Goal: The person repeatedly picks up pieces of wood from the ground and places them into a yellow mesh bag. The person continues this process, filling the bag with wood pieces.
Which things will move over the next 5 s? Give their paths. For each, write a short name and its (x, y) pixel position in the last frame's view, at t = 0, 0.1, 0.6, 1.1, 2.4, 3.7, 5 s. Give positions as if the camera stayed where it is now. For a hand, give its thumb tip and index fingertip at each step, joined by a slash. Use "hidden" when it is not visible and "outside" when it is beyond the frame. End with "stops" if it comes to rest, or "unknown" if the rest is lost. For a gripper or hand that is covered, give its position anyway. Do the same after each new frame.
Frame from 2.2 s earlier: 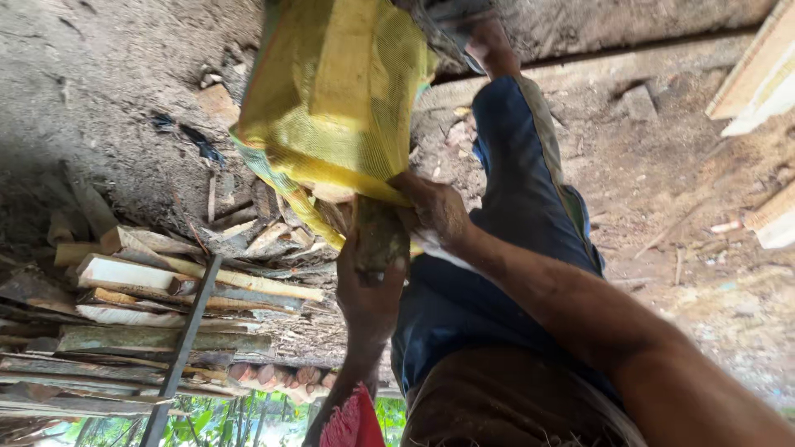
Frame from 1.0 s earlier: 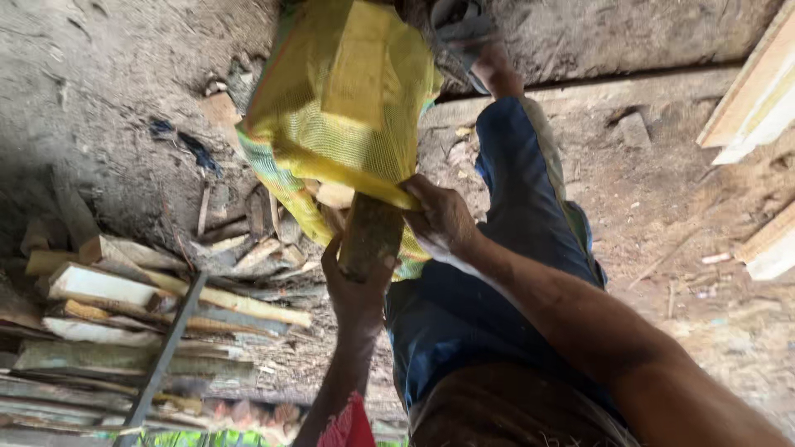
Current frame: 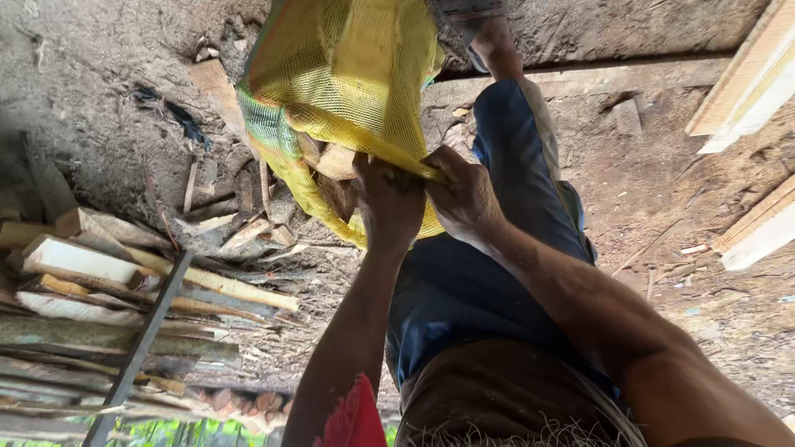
yellow mesh bag: (342, 99) (342, 91) (345, 93) (351, 93) (365, 93) (332, 114) (332, 114)
left hand: (419, 168)/(375, 146) (423, 157)/(374, 133) (436, 123)/(378, 95) (442, 104)/(413, 66) (414, 60)/(368, 37) (313, 202)/(324, 170) (323, 185)/(332, 177)
right hand: (432, 175)/(427, 168) (433, 176)/(429, 164) (446, 167)/(439, 165) (468, 148)/(476, 156) (463, 139)/(468, 128) (265, 172)/(253, 154) (303, 151)/(293, 153)

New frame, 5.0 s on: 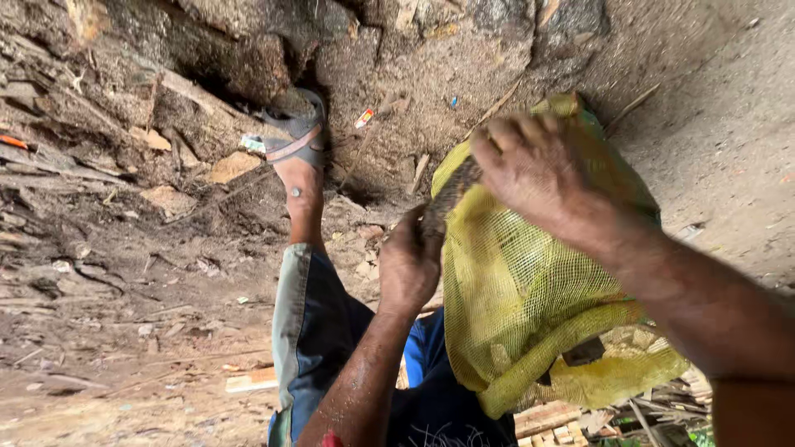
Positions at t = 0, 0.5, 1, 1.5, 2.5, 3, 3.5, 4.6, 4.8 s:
yellow mesh bag: (553, 255) (553, 255) (553, 255) (553, 255) (553, 255) (553, 255) (553, 255) (587, 279) (628, 305)
bunch of dark bark strips: (450, 199) (392, 209) (366, 199) (388, 198) (401, 204) (398, 200) (431, 244) (540, 335) (574, 361)
jagged tan wood slabs: hidden hidden hidden hidden (427, 78) (432, 98) hidden (523, 439) (508, 445)
left hand: (436, 223)/(423, 209) (403, 221)/(370, 172) (399, 203)/(367, 204) (414, 208)/(397, 202) (425, 217)/(391, 210) (427, 217)/(408, 206) (453, 266)/(452, 241) (557, 318)/(558, 293) (584, 345)/(584, 317)
right hand: (478, 177)/(475, 157) (422, 238)/(412, 195) (448, 184)/(444, 142) (607, 3)/outside (491, 77)/(460, 12) (488, 105)/(471, 72) unknown

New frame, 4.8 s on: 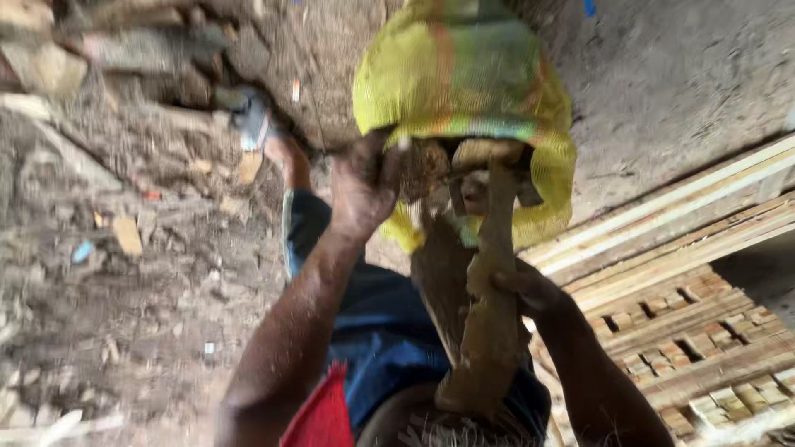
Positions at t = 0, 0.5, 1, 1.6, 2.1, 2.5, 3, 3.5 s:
yellow mesh bag: (462, 99) (459, 88) (456, 82) (445, 94) (445, 93) (431, 90) (442, 110) (430, 106)
bunch of dark bark strips: (416, 168) (378, 164) hidden hidden hidden hidden hidden hidden
jagged tan wood slabs: (475, 298) (466, 183) (473, 159) (470, 184) (424, 176) (399, 159) stops
left hand: (405, 146)/(400, 124) (391, 158)/(391, 146) (351, 161)/(349, 154) (380, 191)/(390, 181) (364, 174)/(377, 174) (316, 139)/(355, 136) (378, 137)/(398, 148) (369, 127)/(393, 137)
right hand: (501, 279)/(478, 267) (501, 164)/(517, 135) (518, 133)/(540, 117) (491, 171)/(539, 146) (420, 215)/(445, 173) outside outside outside

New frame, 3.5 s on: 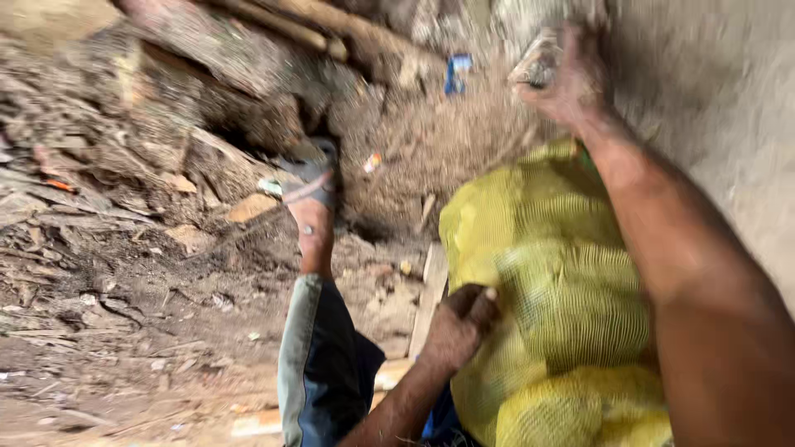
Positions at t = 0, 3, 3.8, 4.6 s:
yellow mesh bag: (553, 292) (572, 320) (573, 299) (566, 319)
dark bark-covered wood slabs: (547, 50) (648, 256) outside (556, 411)
left hand: (494, 292)/(493, 296) (466, 271)/(470, 264) (486, 380)/(481, 396) outside
right hand: (512, 82)/(575, 4) (745, 257)/(778, 224) outside (564, 415)/(534, 382)

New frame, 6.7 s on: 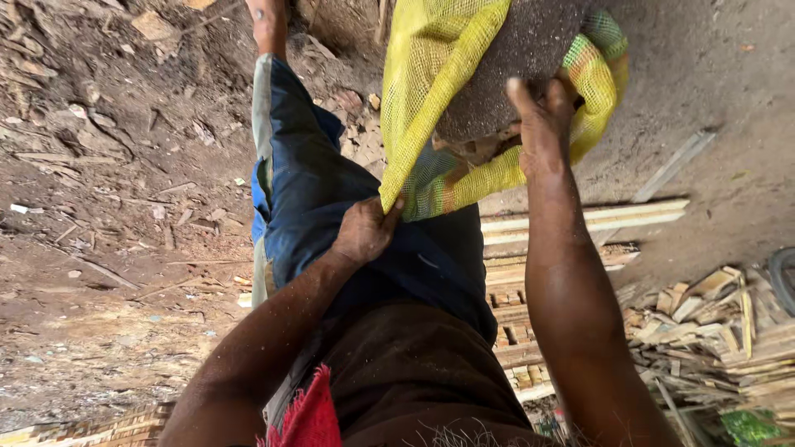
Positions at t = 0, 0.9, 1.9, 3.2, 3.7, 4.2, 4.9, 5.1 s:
yellow mesh bag: (466, 68) (484, 63) (482, 62) (488, 71) (487, 65) (490, 75) (491, 66) (493, 73)
dark bark-covered wood slabs: (512, 68) (466, 208) hidden (446, 164) (426, 166) (423, 154) (439, 159) (440, 163)
left hand: (402, 203)/(395, 211) (375, 179)/(371, 175) (403, 207)/(406, 201) (390, 219)/(394, 210) (388, 218)/(392, 212) (390, 220)/(401, 212) (395, 222)/(399, 221) (398, 215)/(404, 212)
right hand: (509, 92)/(531, 80) (504, 236)/(496, 190) (392, 188)/(402, 157) (473, 202)/(473, 175) (426, 208)/(417, 188) (432, 196)/(420, 173) (456, 191)/(449, 163) (447, 198)/(468, 156)

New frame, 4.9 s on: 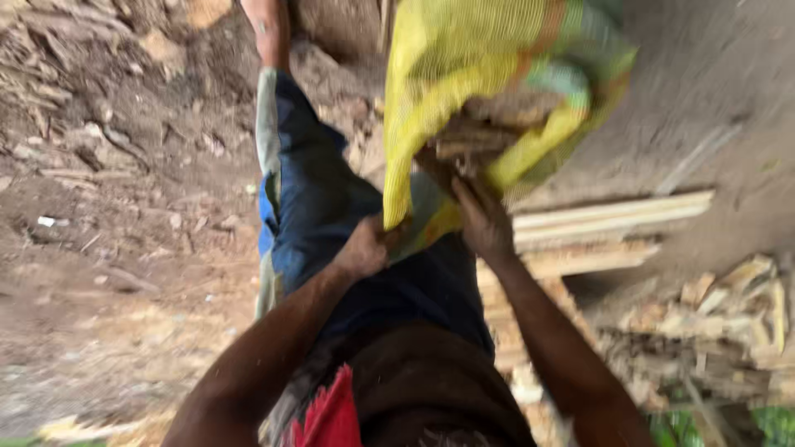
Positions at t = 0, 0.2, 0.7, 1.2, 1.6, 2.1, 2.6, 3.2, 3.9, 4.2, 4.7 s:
yellow mesh bag: (497, 75) (498, 82) (498, 91) (501, 88) (499, 79) (499, 46) (491, 44) (487, 54) (481, 46) (428, 31) (379, 64)
dark bark-covered wood slabs: (443, 174) (444, 180) (421, 199) (422, 191) (438, 197) (438, 197) hidden hidden hidden hidden hidden
left hand: (402, 234)/(406, 232) (405, 228)/(410, 224) (395, 221)/(403, 219) (396, 225)/(399, 232) (392, 216)/(381, 192) (431, 142)/(424, 100) (455, 162)/(461, 126) (449, 153)/(444, 115) (472, 149)/(474, 100) (429, 172)/(417, 83) (338, 69)/(335, 67)
right hand: (463, 202)/(455, 175) (454, 211)/(474, 169) (425, 173)/(435, 154) (411, 157)/(416, 146) (486, 131)/(485, 118) (462, 115)/(492, 80) (506, 146)/(507, 134) (513, 160)/(511, 146) (490, 173)/(495, 168) (481, 126)/(459, 126) outside

